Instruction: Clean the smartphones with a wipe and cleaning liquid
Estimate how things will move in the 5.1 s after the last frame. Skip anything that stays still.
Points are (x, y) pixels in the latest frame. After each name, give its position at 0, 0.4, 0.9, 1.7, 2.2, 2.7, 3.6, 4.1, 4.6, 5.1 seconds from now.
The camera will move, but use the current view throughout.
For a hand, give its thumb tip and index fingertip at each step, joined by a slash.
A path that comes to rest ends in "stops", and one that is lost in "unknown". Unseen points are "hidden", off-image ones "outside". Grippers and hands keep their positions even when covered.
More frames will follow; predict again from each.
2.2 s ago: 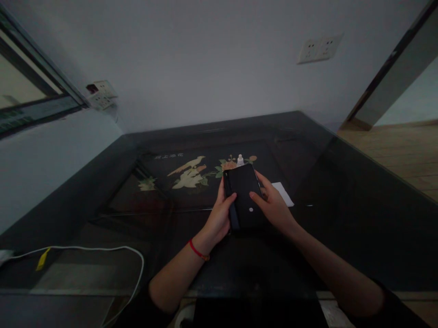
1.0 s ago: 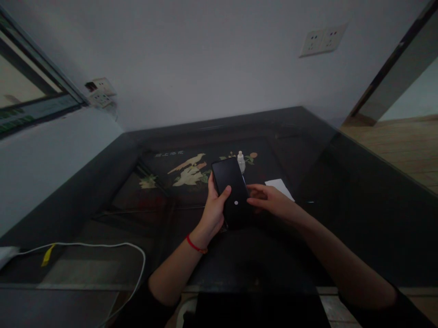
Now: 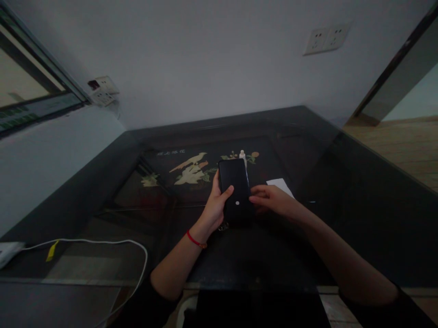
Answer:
black smartphone with picture lock screen: (235, 189) (251, 200) (251, 200) (244, 196) stops
white wipe: (280, 188) (280, 188) (280, 188) (280, 188) (280, 188) (279, 192) (265, 192) stops
left hand: (237, 186)/(221, 170) (249, 198)/(240, 173) (250, 199)/(241, 175) (244, 195)/(237, 180) (243, 194)/(233, 182) (250, 225)/(244, 180) (250, 227)/(247, 184) (240, 197)/(239, 183) (219, 187)/(222, 190) (223, 188)/(226, 189)
right hand: (248, 197)/(247, 195) (262, 175)/(253, 176) (262, 175)/(255, 175) (252, 192)/(250, 182) (250, 190)/(247, 186) (274, 187)/(275, 177) (240, 166)/(242, 161) (265, 158)/(265, 160) (276, 175)/(282, 184) (274, 176)/(272, 182)

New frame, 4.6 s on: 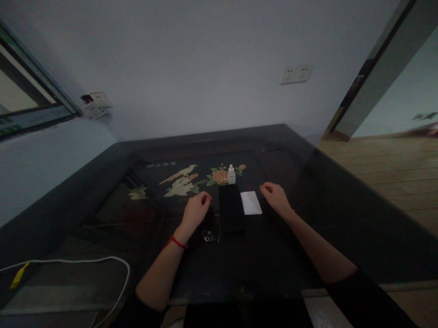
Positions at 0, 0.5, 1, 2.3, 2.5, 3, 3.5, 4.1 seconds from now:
left hand: (208, 199)/(211, 202) (211, 200)/(215, 201) (216, 197)/(214, 189) (219, 198)/(217, 189) (219, 198)/(217, 189) (220, 199)/(218, 189) (219, 199)/(217, 189) (221, 205)/(218, 191)
right hand: (260, 186)/(266, 194) (259, 187)/(257, 193) (247, 201)/(244, 200) (246, 202)/(243, 199) (246, 202)/(242, 200) (246, 203)/(242, 203) (245, 205)/(240, 200) (245, 205)/(241, 199)

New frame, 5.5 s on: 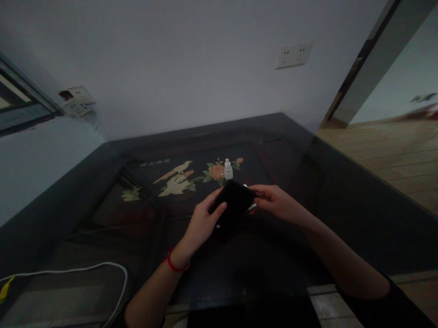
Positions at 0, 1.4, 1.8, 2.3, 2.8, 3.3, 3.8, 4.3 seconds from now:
black smartphone with picture lock screen: (228, 209) (229, 218) (226, 222) (225, 228) (226, 234) (221, 245) (221, 247) (225, 215)
left hand: (226, 202)/(226, 188) (228, 205)/(231, 205) (226, 214)/(229, 216) (225, 219)/(225, 220) (230, 225)/(231, 229) (231, 236)/(231, 238) (231, 242)/(225, 240) (218, 197)/(229, 197)
right hand: (251, 203)/(238, 194) (256, 210)/(239, 197) (258, 231)/(237, 217) (256, 234)/(238, 219) (251, 224)/(238, 216) (252, 245)/(240, 240) (249, 241)/(241, 237) (249, 182)/(239, 180)

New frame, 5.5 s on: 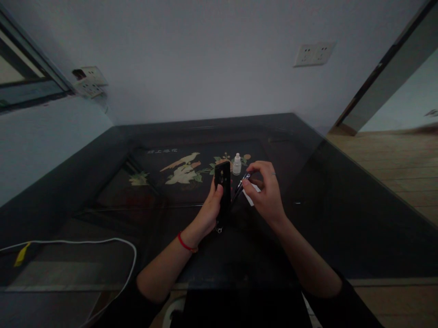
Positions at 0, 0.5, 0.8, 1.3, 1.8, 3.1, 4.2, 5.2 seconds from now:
black smartphone with picture lock screen: (237, 193) (232, 191) (239, 198) (234, 204) (236, 206) (239, 198) stops
dark smartphone with round camera module: (223, 190) (211, 189) (210, 195) (211, 202) (211, 201) (218, 205) stops
small white bottle cap: (237, 156) (237, 156) (237, 156) (237, 156) (237, 156) (238, 156) (238, 153) (265, 164)
left hand: (224, 183)/(222, 172) (219, 183)/(212, 169) (213, 185)/(210, 172) (213, 191)/(205, 184) (211, 192)/(203, 180) (238, 169)/(235, 164) stops
right hand: (242, 180)/(245, 173) (241, 173)/(248, 162) (233, 175)/(237, 165) (219, 182)/(224, 169) (222, 182)/(228, 176) (237, 159)/(233, 156) (238, 155)/(234, 151) (265, 160)/(267, 160)

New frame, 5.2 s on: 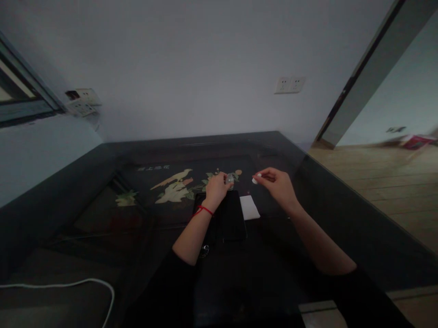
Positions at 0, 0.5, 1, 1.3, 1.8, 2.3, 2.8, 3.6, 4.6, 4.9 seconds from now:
dark smartphone with round camera module: (210, 227) (210, 227) (210, 227) (210, 227) (210, 227) (210, 227) (210, 227) (210, 227) (230, 221) (235, 234)
white wipe: (250, 208) (250, 208) (250, 208) (250, 208) (250, 208) (250, 208) (250, 208) (250, 202) (248, 189) (239, 196)
small white bottle cap: (255, 180) (253, 193) (253, 171) (234, 161) (230, 170) stops
left hand: (232, 184)/(228, 180) (231, 184)/(227, 179) (231, 184)/(228, 180) (232, 184)/(228, 180) (232, 184)/(227, 180) (231, 184)/(227, 179) (232, 184)/(228, 180) (194, 210)/(194, 201) (217, 206)/(240, 212) (226, 213)/(246, 220)
right hand: (255, 176)/(257, 176) (252, 189)/(254, 191) (252, 169)/(253, 169) (234, 158)/(235, 158) (229, 173)/(227, 171) (227, 173)/(228, 171) (242, 184)/(241, 180) (249, 200)/(248, 194) (253, 191)/(246, 190) (244, 199)/(235, 195)

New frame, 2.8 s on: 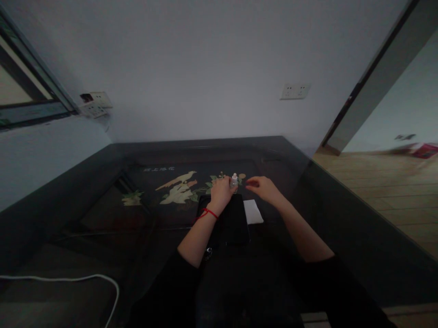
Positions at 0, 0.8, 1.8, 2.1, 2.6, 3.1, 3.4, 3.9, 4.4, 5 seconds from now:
dark smartphone with round camera module: (214, 231) (214, 231) (235, 224) (240, 238) (240, 241) (241, 239) (240, 237) (240, 237) (238, 237) (236, 233)
white wipe: (253, 212) (253, 206) (252, 194) (243, 200) (239, 209) (250, 198) (247, 199) (248, 200) (242, 205) (241, 207)
left hand: (236, 188)/(232, 183) (197, 213)/(197, 204) (221, 209)/(244, 216) (230, 216)/(249, 224) (231, 219)/(250, 230) (230, 217)/(250, 228) (229, 218)/(248, 227) (228, 216)/(242, 214) (224, 214)/(240, 212) (223, 214)/(238, 214)
right hand: (245, 189)/(245, 184) (252, 204)/(251, 198) (257, 195)/(250, 194) (248, 203)/(239, 199) (241, 211)/(237, 212) (249, 201)/(243, 199) (247, 203)/(240, 202) (248, 204)/(240, 203) (243, 208)/(236, 206) (240, 211)/(234, 210)

